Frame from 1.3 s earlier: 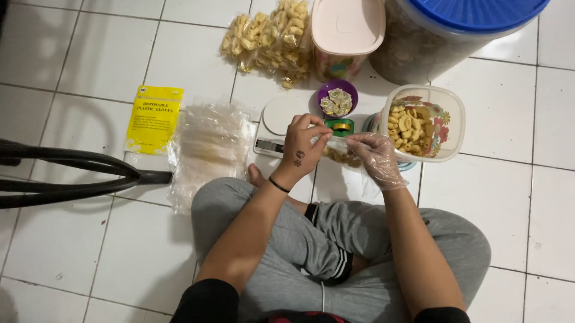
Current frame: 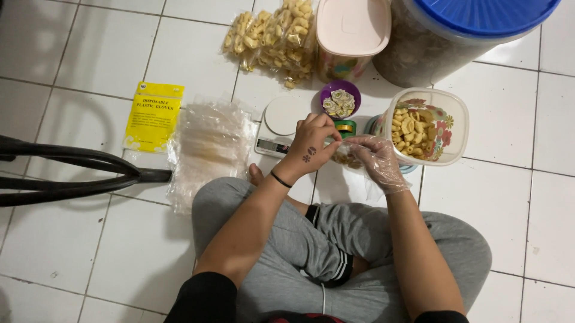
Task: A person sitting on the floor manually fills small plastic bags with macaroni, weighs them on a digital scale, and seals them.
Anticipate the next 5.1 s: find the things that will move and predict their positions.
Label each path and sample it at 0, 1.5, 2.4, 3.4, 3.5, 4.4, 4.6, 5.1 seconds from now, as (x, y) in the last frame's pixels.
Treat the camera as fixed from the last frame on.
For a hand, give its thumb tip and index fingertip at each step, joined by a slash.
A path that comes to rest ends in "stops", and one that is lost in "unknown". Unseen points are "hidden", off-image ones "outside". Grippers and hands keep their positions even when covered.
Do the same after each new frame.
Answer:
clear plastic bag of macaroni: (346, 155) (341, 158) (344, 164) (343, 160) (341, 162) (339, 163) (333, 166) (317, 172)
left hand: (338, 144)/(338, 143) (339, 150)/(339, 149) (333, 151)/(344, 150) (332, 146)/(336, 140) (330, 145)/(335, 140) (334, 156)/(338, 152) (332, 156)/(335, 155) (306, 153)/(315, 151)
right hand: (352, 148)/(348, 143) (338, 159)/(341, 148) (355, 162)/(352, 152) (356, 156)/(360, 142) (357, 155)/(360, 144) (344, 164)/(343, 156) (342, 163)/(340, 157) (341, 164)/(337, 158)

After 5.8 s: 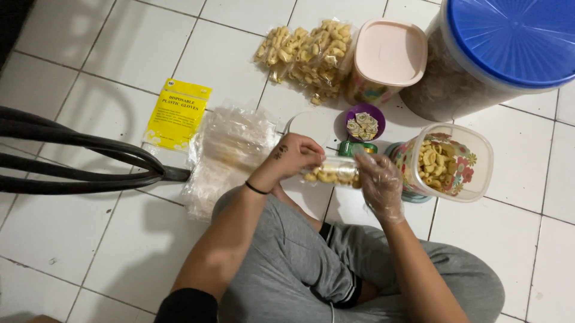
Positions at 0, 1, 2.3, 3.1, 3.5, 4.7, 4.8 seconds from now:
clear plastic bag of macaroni: (333, 171) (340, 25) hidden hidden hidden hidden hidden
small clear plastic bag: hidden hidden (228, 139) (247, 128) (354, 122) (360, 157) (361, 161)
left hand: (320, 161)/(325, 155) (344, 54)/(346, 56) (216, 158)/(209, 141) (227, 122)/(225, 109) (310, 126)/(312, 127) (346, 136)/(331, 124) (364, 149)/(348, 135)
right hand: (359, 165)/(354, 157) (340, 129)/(347, 107) (254, 147)/(252, 131) (267, 138)/(271, 125) (364, 146)/(381, 121) (368, 171)/(373, 178) (369, 170)/(375, 179)

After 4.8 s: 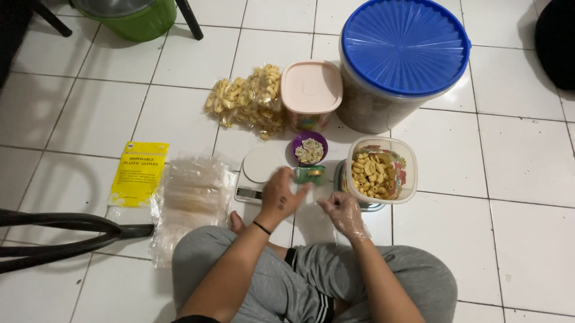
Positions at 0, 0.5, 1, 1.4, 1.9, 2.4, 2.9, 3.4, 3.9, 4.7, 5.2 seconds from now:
small clear plastic bag: (313, 196) (321, 209) (320, 197) (308, 180) (300, 178) (301, 189) (308, 193) (304, 196) (302, 180) (306, 187) (307, 189)
left hand: (309, 186)/(293, 175) (314, 195)/(313, 197) (316, 197)/(318, 190) (312, 195)/(317, 189) (319, 202)/(326, 189) (323, 210)/(334, 199) (315, 186)/(308, 180) (302, 179)/(311, 178) (281, 167)/(282, 169) (287, 172)/(287, 176) (289, 174)/(287, 176)
right hand: (322, 203)/(328, 210) (318, 213)/(330, 225) (306, 217)/(310, 214) (309, 201)/(321, 184) (317, 181)/(311, 181) (316, 187)/(315, 172) (304, 198)/(318, 168) (309, 205)/(301, 186) (356, 193)/(367, 174) (349, 200)/(360, 176) (354, 208)/(362, 198)

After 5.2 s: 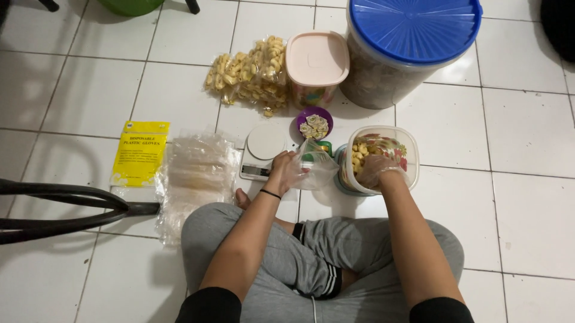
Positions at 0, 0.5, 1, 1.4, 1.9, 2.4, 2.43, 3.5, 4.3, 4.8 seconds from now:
small clear plastic bag: (314, 166) (316, 165) (313, 168) (314, 167) (309, 162) (280, 145) (280, 145) (307, 171) (314, 174) (310, 170)
handful of macaroni: hidden (378, 145) (329, 151) (311, 159) hidden hidden hidden hidden hidden hidden
left hand: (294, 151)/(292, 153) (296, 152)/(294, 155) (298, 153)/(301, 155) (296, 155)/(302, 155) (296, 151)/(301, 154) (265, 140)/(272, 141) (265, 141)/(272, 142) (292, 152)/(296, 155) (308, 142)/(320, 156) (295, 146)/(307, 157)
right hand: (362, 184)/(369, 173) (362, 155)/(370, 145) (319, 168)/(320, 158) (307, 176)/(317, 145) (312, 158)/(305, 121) (311, 199)/(314, 196) (313, 205)/(315, 197) (317, 169)/(320, 170) (316, 165)/(324, 161) (358, 185)/(365, 172)

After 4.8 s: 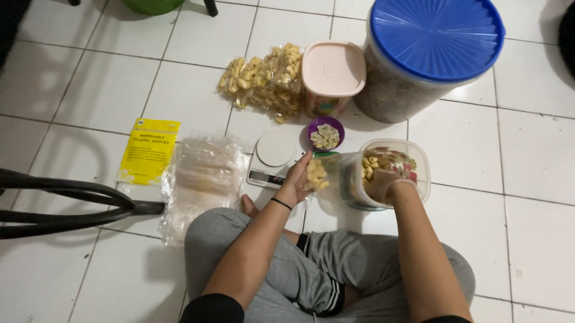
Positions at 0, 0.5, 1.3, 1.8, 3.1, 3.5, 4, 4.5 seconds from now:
small clear plastic bag: (322, 174) (318, 173) (316, 167) (312, 172) (304, 170) (301, 175) (314, 168) (314, 168)
handful of macaroni: hidden hidden hidden (350, 163) (310, 164) hidden hidden hidden
left hand: (308, 149)/(319, 160) (300, 153)/(314, 162) (295, 148)/(311, 158) (297, 150)/(315, 161) (301, 148)/(315, 154) (299, 148)/(310, 156) (299, 150)/(304, 163) (299, 151)/(307, 162)
right hand: (369, 193)/(376, 180) (365, 193)/(376, 190) (371, 189)/(378, 176) (338, 174)/(333, 158) (302, 163)/(316, 138) (285, 169)/(305, 125) (379, 164)/(388, 155) (359, 187)/(372, 173)

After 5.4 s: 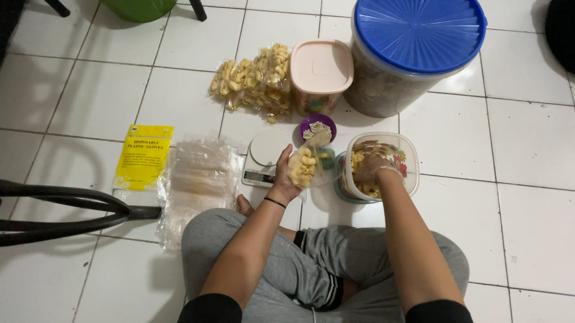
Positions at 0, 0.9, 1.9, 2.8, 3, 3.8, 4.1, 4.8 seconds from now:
small clear plastic bag: (307, 165) (314, 168) (312, 168) (311, 166) (313, 166) (311, 167) (304, 160) (293, 164)
handful of macaroni: hidden hidden hidden hidden (375, 146) (317, 159) hidden hidden
left hand: (289, 141)/(303, 155) (300, 143)/(320, 148) (300, 139)/(318, 151) (298, 139)/(315, 152) (299, 141)/(318, 153) (297, 148)/(318, 154) (288, 142)/(308, 145) (257, 146)/(264, 142)
right hand: (357, 179)/(365, 175) (326, 164)/(325, 145) (361, 176)/(366, 152) (365, 172)/(365, 163) (360, 157)/(358, 152) (312, 181)/(313, 145) (314, 181)/(320, 179) (310, 154)/(308, 157)

